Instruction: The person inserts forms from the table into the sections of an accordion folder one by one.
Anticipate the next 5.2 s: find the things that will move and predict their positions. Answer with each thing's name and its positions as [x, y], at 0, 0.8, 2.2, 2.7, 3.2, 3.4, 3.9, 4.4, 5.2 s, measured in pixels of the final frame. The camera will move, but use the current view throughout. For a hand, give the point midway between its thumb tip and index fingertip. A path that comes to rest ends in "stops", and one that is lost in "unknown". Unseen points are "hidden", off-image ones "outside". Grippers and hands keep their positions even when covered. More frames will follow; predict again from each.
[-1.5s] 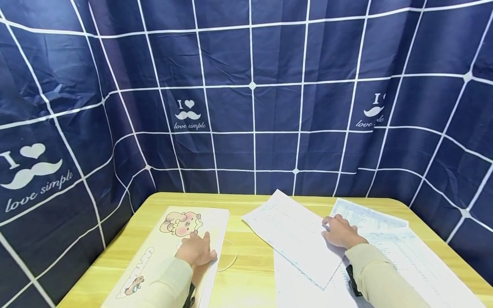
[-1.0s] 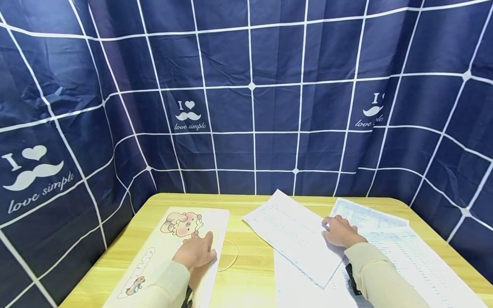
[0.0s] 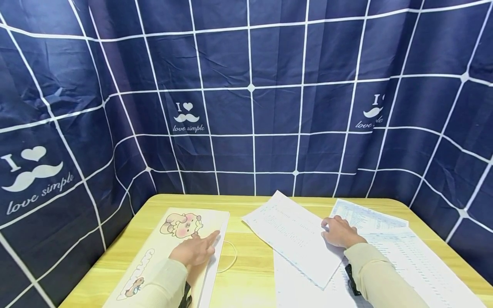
cream cartoon accordion folder: [173, 259] [174, 261] [172, 262] [173, 261] [174, 260] [176, 260] [179, 261] [180, 261] [185, 259]
left hand: [221, 241] [222, 243] [215, 244] [215, 243] [213, 239] [210, 237] [205, 234] [201, 231] [199, 229]

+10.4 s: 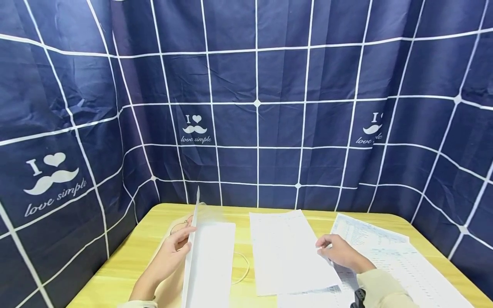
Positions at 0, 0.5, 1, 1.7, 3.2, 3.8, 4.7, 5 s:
white paper form: [287, 250] [289, 251] [290, 243] [280, 244] [262, 254] [259, 254] [252, 256] [251, 256]
right hand: [327, 252] [328, 250] [330, 243] [322, 243] [304, 246] [301, 247] stops

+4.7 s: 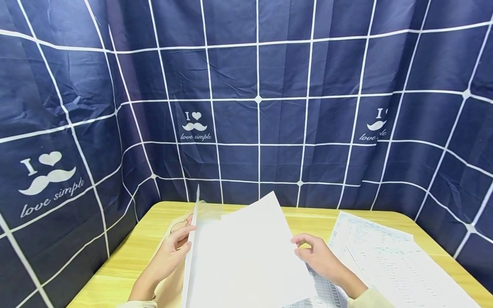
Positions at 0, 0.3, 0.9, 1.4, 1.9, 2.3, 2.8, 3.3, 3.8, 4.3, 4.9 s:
white paper form: [253, 255] [252, 255] [249, 255] [248, 255] [246, 256] [245, 254] [244, 254] [242, 254] [239, 256] [237, 256] [232, 257]
right hand: [301, 248] [300, 247] [297, 246] [296, 245] [294, 246] [294, 244] [293, 244] [291, 243] [288, 246] [285, 247] [279, 249]

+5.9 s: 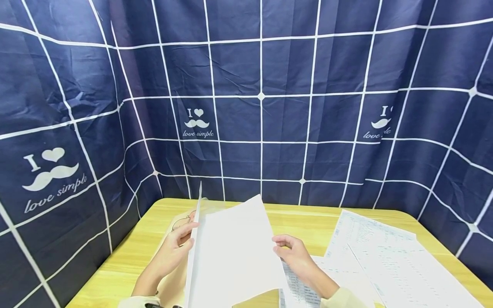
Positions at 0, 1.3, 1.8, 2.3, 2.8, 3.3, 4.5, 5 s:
white paper form: [234, 254] [230, 255] [230, 255] [227, 257] [225, 259] [222, 260] [214, 261] [212, 261]
right hand: [280, 246] [274, 251] [273, 252] [268, 254] [265, 257] [261, 259] [244, 260] [239, 261]

